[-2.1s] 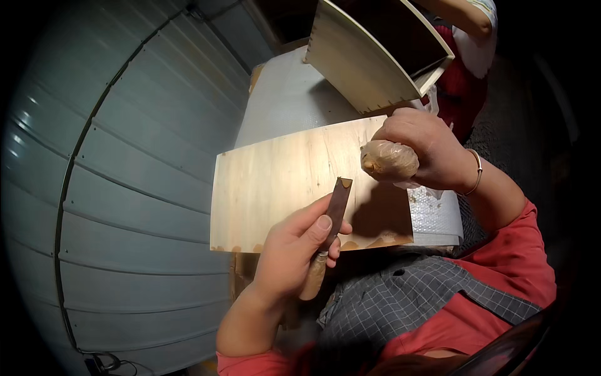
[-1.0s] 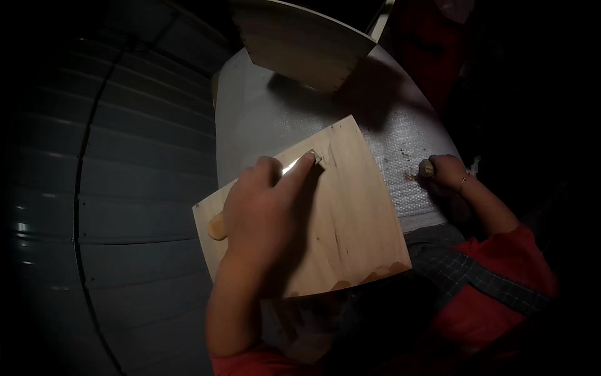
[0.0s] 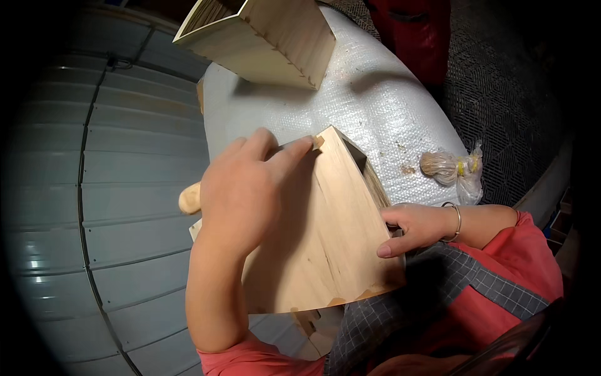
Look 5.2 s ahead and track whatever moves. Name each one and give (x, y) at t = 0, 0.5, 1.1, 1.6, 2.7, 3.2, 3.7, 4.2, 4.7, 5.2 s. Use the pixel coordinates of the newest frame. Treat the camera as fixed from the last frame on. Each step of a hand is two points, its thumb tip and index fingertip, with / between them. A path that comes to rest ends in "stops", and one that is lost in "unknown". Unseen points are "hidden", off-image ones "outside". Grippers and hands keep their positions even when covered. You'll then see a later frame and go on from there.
light wooden box with filler patches: (305, 230) (310, 232) (313, 231) (307, 227) (300, 230) (293, 229) (288, 235) (286, 239) stops
putty knife with wooden handle: (252, 171) (274, 174) (268, 218) (241, 214) (249, 182) (192, 242) (200, 236) (204, 229) (172, 232) (210, 249)
left hand: (270, 165)/(302, 143) (294, 173)/(333, 145) (283, 215)/(314, 190) (256, 209)/(281, 183) (272, 171)/(298, 151) (206, 233)/(218, 212) (210, 229)/(223, 207) (218, 217)/(230, 200) (187, 223)/(201, 210) (218, 232)/(222, 209)
right hand: (374, 257)/(372, 240) (374, 254)/(363, 233) (377, 247)/(365, 228) (380, 245)/(365, 225) (383, 252)/(364, 229) (388, 252)/(365, 231) (392, 246)/(368, 224) (395, 245)/(369, 220) (394, 244)/(368, 217) (400, 242)/(371, 212)

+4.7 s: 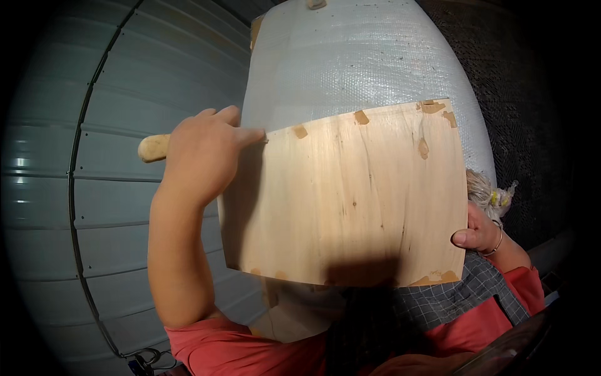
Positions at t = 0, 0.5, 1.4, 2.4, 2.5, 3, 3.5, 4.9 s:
putty knife with wooden handle: (205, 143) (249, 178) (210, 178) (225, 178) (222, 180) (204, 180) (203, 188) (207, 168)
left hand: (229, 138)/(252, 130) (267, 161)/(285, 136) (231, 164)/(246, 147) (239, 162)/(253, 140) (237, 164)/(250, 143) (220, 165)/(233, 148) (220, 169)/(230, 155) (221, 153)/(232, 148)
right hand: (455, 238)/(426, 205) (459, 239)/(430, 201) (460, 241)/(432, 202) (462, 239)/(433, 197) (461, 238)/(433, 195) (462, 237)/(435, 193) (464, 238)/(439, 195) (457, 245)/(428, 199)

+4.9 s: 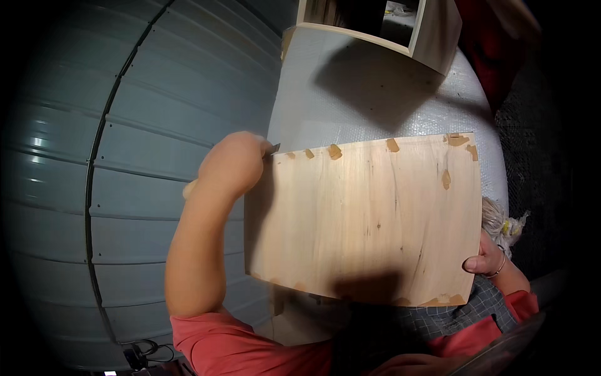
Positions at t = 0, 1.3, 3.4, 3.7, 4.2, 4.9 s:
light wooden box with filler patches: (362, 224) (382, 217) (386, 210) (386, 210) (384, 209) (380, 212)
putty knife with wooden handle: (233, 168) (401, 140) (366, 285) (366, 290) (364, 280) (340, 303)
left hand: (249, 156)/(259, 153) (419, 146)/(446, 140) (377, 283)/(402, 261) (380, 290)/(402, 268) (374, 279)/(399, 254) (340, 303)/(371, 279)
right hand: (464, 267)/(442, 221) (447, 263)/(423, 233) (445, 299)/(436, 266) stops

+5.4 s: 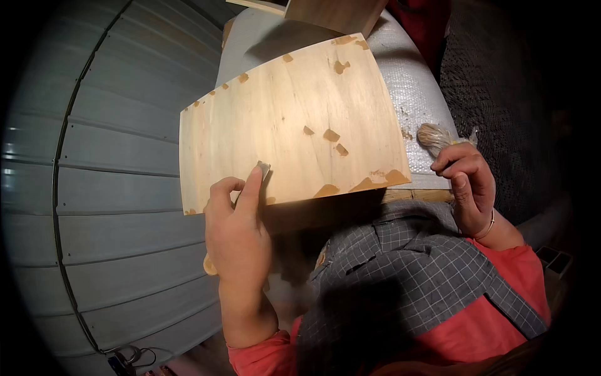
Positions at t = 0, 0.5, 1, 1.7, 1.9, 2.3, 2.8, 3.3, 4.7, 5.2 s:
light wooden box with filler patches: (291, 129) (291, 129) (291, 129) (285, 128) (285, 129) (287, 127) (287, 124) (292, 121) (309, 122) (309, 122)
putty knife with wooden handle: (237, 216) (244, 174) (233, 168) (244, 136) (242, 139) (231, 141) (220, 133) (240, 115) (287, 233) (330, 204)
tied plastic bag of brown wood filler: (440, 140) (440, 140) (440, 140) (440, 140) (440, 140) (440, 140) (440, 140) (440, 140) (437, 147) (471, 121)
left hand: (247, 210)/(259, 173) (262, 161)/(271, 129) (247, 169)/(269, 135) (263, 133)/(276, 104) (260, 138)/(277, 109) (245, 143)/(267, 110) (232, 129)/(251, 101) (263, 112)/(280, 81) (298, 228)/(293, 203) (327, 198)/(327, 162)
right hand: (454, 176)/(446, 174) (433, 167)/(439, 183) (423, 157)/(412, 169) (398, 163)/(388, 157) (398, 171)/(389, 163) (398, 174)/(387, 163) (397, 180)/(389, 166) (396, 182)/(389, 165) (422, 159)/(431, 136) (465, 115)/(441, 95)

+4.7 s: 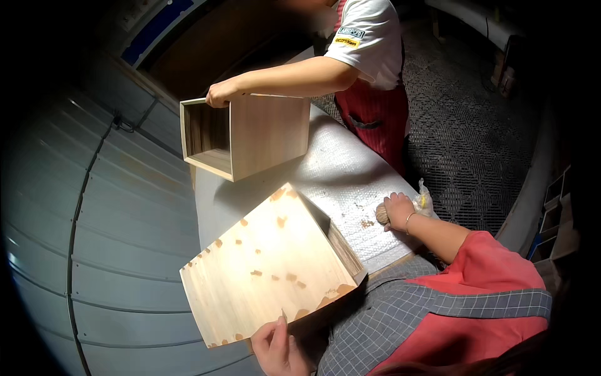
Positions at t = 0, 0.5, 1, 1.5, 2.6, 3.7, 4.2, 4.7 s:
light wooden box with filler patches: (272, 268) (272, 268) (272, 268) (272, 268) (257, 287) (275, 273) (286, 278) (279, 286)
putty knife with wooden handle: (284, 340) (303, 317) (342, 282) (346, 289) (222, 355) (217, 374) (207, 330) (218, 350)
tied plastic bag of brown wood filler: (396, 212) (398, 203) (387, 222) (376, 246) hidden hidden (409, 220) (409, 220)
left hand: (291, 335)/(281, 322) (299, 315)/(292, 293) (334, 277)/(327, 250) (340, 286)/(337, 259) (221, 354)/(214, 337) (223, 368)/(227, 349) (210, 315)/(211, 302) (224, 342)/(228, 325)
right hand: (388, 228)/(389, 205) (389, 203)/(369, 191) (366, 246)/(363, 220) (363, 251)/(364, 236) (368, 250)/(347, 243) (405, 223)/(382, 227) (403, 238)/(384, 240) (398, 249)/(374, 249)

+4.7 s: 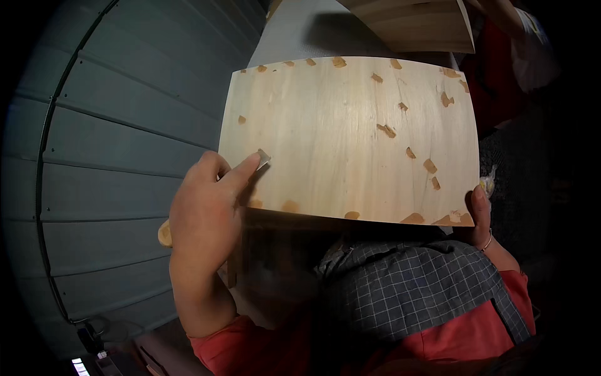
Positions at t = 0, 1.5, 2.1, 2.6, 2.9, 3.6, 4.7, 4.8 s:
light wooden box with filler patches: (352, 141) (368, 135) (374, 131) (369, 132) (363, 133) (361, 133) (372, 110) (371, 109)
putty knife with wooden handle: (216, 195) (291, 249) (285, 243) (292, 191) (314, 78) (301, 114) (299, 233) (292, 238)
left hand: (232, 185)/(252, 161) (296, 247)/(286, 232) (292, 236)/(288, 218) (304, 175)/(314, 150) (340, 74)/(349, 67) (320, 109)/(335, 95) (290, 229)/(274, 207) (283, 235)/(266, 214)
right hand: (479, 188)/(449, 172) (452, 140)/(426, 126) (458, 142)/(441, 132) (437, 183)/(420, 177) (431, 187)/(412, 183) (430, 185)/(409, 184) (419, 50)/(403, 61) (422, 53)/(402, 63)

